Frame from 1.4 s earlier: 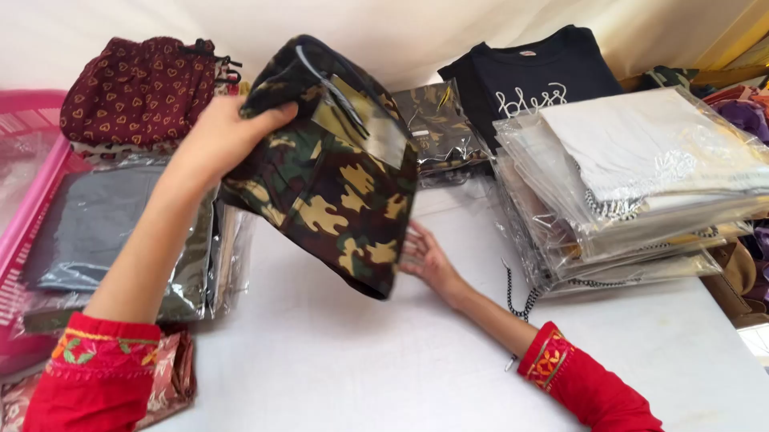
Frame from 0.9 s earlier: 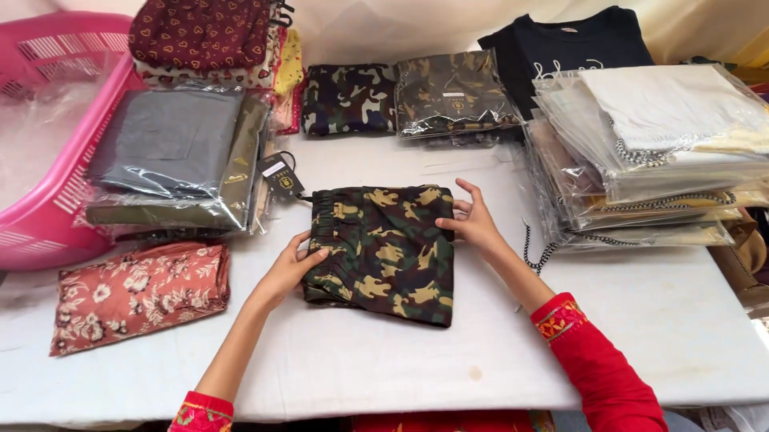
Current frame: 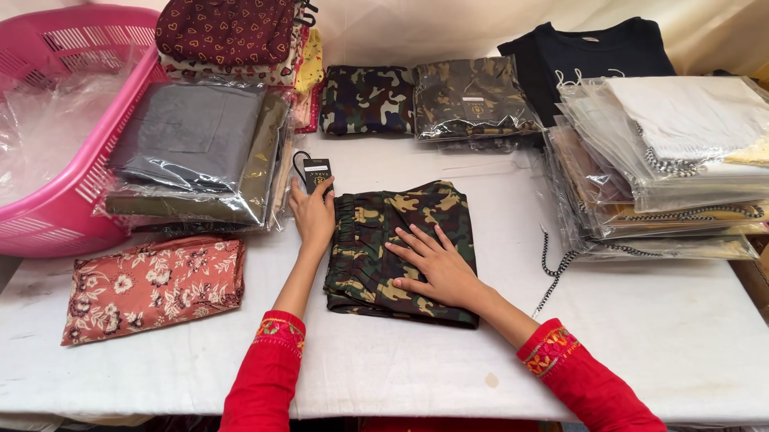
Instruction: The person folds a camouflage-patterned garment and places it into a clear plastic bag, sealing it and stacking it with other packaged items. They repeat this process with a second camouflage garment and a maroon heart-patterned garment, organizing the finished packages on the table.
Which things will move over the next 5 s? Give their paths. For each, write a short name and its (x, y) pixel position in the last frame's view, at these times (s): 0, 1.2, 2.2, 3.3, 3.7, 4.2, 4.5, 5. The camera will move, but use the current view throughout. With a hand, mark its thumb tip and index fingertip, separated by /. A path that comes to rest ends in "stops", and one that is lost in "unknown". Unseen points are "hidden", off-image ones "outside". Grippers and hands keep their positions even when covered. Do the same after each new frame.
clear plastic bag: hidden hidden (70, 119) (69, 89) (318, 193) (343, 210) (342, 219) (317, 211)
left hand: (331, 193)/(327, 176) (340, 252)/(344, 242) (69, 139)/(62, 137) (98, 80)/(94, 94) (435, 252)/(425, 245) (406, 249)/(403, 230) (387, 230)/(383, 216) (402, 244)/(380, 189)
right hand: (392, 286)/(388, 245) (368, 232)/(368, 212) (364, 265)/(356, 224) (359, 265)/(352, 225) (431, 177)/(423, 167) (471, 181)/(448, 177) (449, 203)/(462, 175) (444, 201)/(475, 179)

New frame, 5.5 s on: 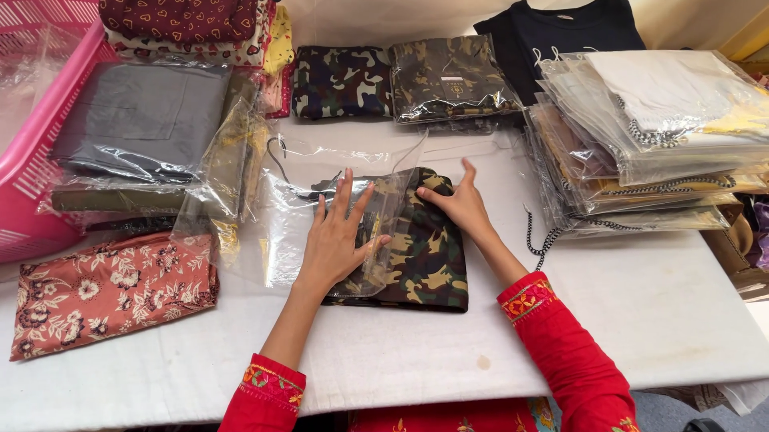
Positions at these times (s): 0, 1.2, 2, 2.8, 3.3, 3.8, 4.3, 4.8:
green and tan camouflage garment: (394, 242) (398, 181) (418, 219) (373, 227) (376, 216) (373, 216) (410, 221) (469, 232)
clear plastic bag: (300, 210) (257, 235) (269, 222) (269, 222) (269, 222) (269, 222) (269, 222) (323, 233)
left hand: (392, 241)/(372, 183) (413, 270)/(409, 229) (388, 240)/(405, 228) (333, 256)/(309, 205) (331, 215)/(341, 198) (344, 241)/(331, 206) (356, 200)/(326, 174) (403, 249)/(407, 231)
right hand: (420, 193)/(468, 159) (469, 40)/outside (468, 198)/(509, 179) (467, 249)/(434, 210) (360, 249)/(349, 216) (351, 221)/(359, 180) (398, 205)/(406, 182) (476, 217)/(482, 201)

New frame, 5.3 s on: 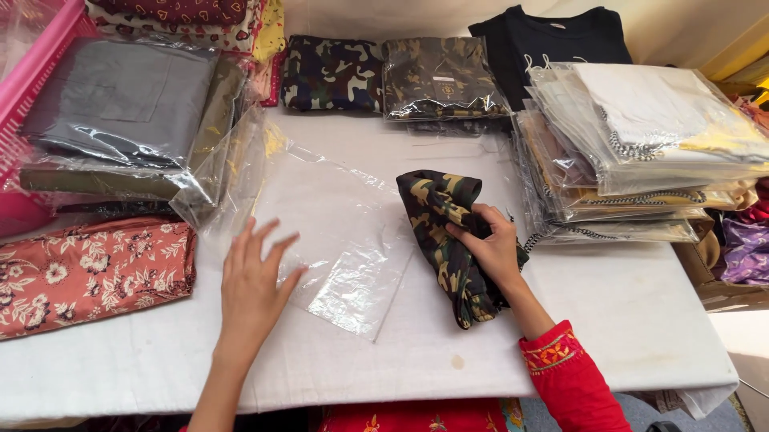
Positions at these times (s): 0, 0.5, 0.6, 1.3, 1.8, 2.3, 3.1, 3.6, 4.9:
green and tan camouflage garment: (459, 244) (460, 244) (460, 247) (464, 242) (465, 238) (463, 240) (443, 269) (435, 241) (410, 230)
clear plastic bag: (306, 228) (278, 286) (248, 320) (277, 290) (296, 220) (283, 229) (279, 216) (290, 190) (326, 102)
left hand: (312, 272)/(298, 236) (310, 321)/(298, 316) (296, 308)/(283, 298) (394, 408)/(399, 401) (382, 227)/(379, 211) (373, 262)/(375, 228) (385, 232)/(402, 206) (389, 214)/(407, 188) (377, 194)/(374, 162)
right hand: (452, 228)/(463, 211) (452, 227)/(465, 209) (453, 229)/(465, 211) (458, 222)/(471, 206) (459, 219)/(472, 202) (457, 221)/(472, 204) (422, 266)/(409, 242) (431, 222)/(433, 200) (405, 212)/(412, 189)

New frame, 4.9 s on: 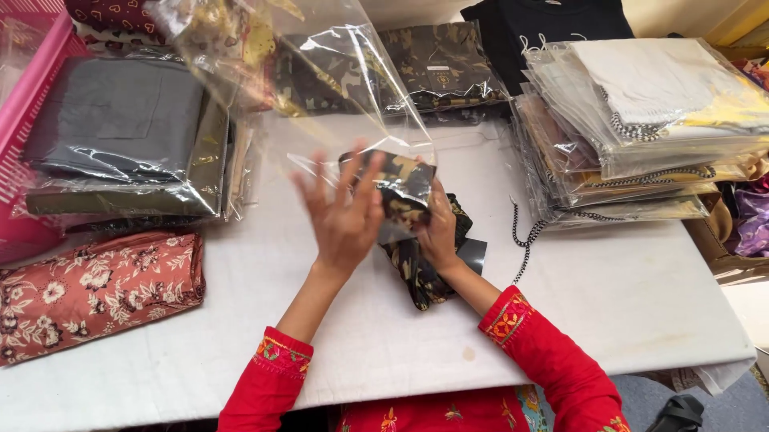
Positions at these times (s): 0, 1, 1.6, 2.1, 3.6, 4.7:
green and tan camouflage garment: (415, 222) (424, 191) (396, 218) (407, 216) (391, 227) (370, 203)
clear plastic bag: (318, 96) (411, 148) (404, 230) (409, 228) (402, 233) (388, 227)
left hand: (378, 188)/(373, 156) (383, 195)/(386, 175) (489, 372)/(515, 394) (371, 217)/(347, 178) (303, 192)/(265, 180) (323, 194)/(310, 175)
right hand: (409, 204)/(415, 180) (431, 163)/(422, 157) (384, 209)/(412, 160) (401, 200)/(412, 162) (384, 263)/(362, 226) (359, 207)/(351, 177)

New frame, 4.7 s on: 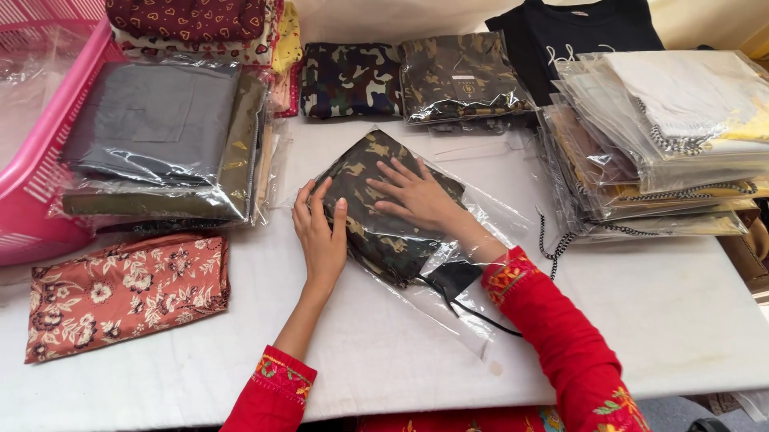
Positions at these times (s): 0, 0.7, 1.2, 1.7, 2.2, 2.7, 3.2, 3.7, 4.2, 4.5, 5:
green and tan camouflage garment: (387, 210) (381, 213) (381, 213) (381, 213) (381, 213) (381, 213) (391, 202) (400, 202) (392, 207) stops
clear plastic bag: (406, 234) (410, 238) (413, 241) (413, 243) (410, 239) (408, 239) (407, 239) (417, 241) (402, 233) (399, 222) (396, 221)
left hand: (342, 200)/(329, 181) (468, 415)/(472, 356) (489, 346)/(487, 315) (464, 324)/(486, 301) (464, 329)/(482, 310) (472, 369)/(476, 339) (397, 345)/(398, 285) (394, 373)/(396, 340) (379, 359)/(373, 317) (367, 336)/(374, 317) (360, 323)/(346, 276)
right hand: (376, 213)/(367, 183) (521, 261)/(520, 249) (499, 324)/(499, 292) (473, 290)/(456, 258) (472, 243)/(465, 227) (522, 291)/(511, 276) (479, 317)/(479, 263) (526, 335)/(488, 261) (505, 281)/(497, 273) (524, 262)/(515, 258) (496, 241)/(488, 238)

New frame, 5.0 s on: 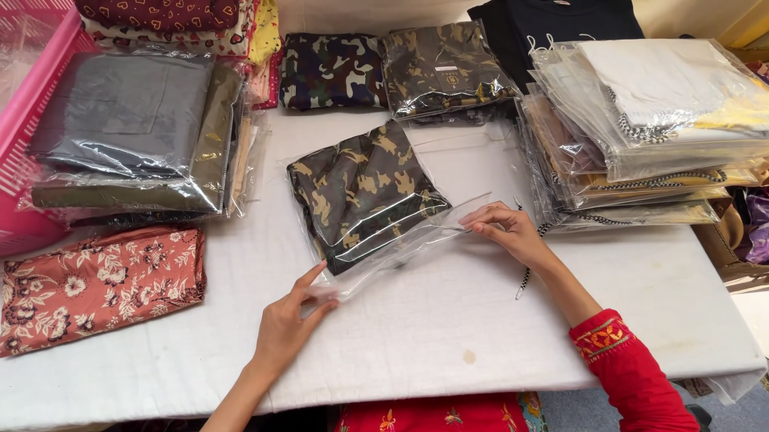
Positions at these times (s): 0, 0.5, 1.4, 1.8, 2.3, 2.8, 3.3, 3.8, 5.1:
green and tan camouflage garment: (365, 194) (367, 208) (365, 208) (358, 202) (369, 28) (456, 66) (430, 55) (423, 54) (440, 57)
clear plastic bag: (375, 209) (372, 215) (366, 211) (366, 207) (371, 32) (458, 70) (432, 59) (424, 57) (442, 60)
left hand: (337, 310)/(324, 263) (324, 280)/(290, 256) (380, 302)/(362, 256) (361, 247)/(355, 236) (365, 219)/(344, 193) (377, 236)/(369, 218) (405, 95)/(381, 75) (403, 97)/(394, 69) (376, 118)/(380, 88)
right hand: (475, 229)/(467, 226) (458, 231)/(461, 207) (407, 292)/(399, 219) (385, 250)/(376, 205) (420, 26)/(424, 25) (471, 84)/(466, 96) (412, 97)/(429, 63) (423, 75)/(444, 48) (413, 217)/(429, 182)

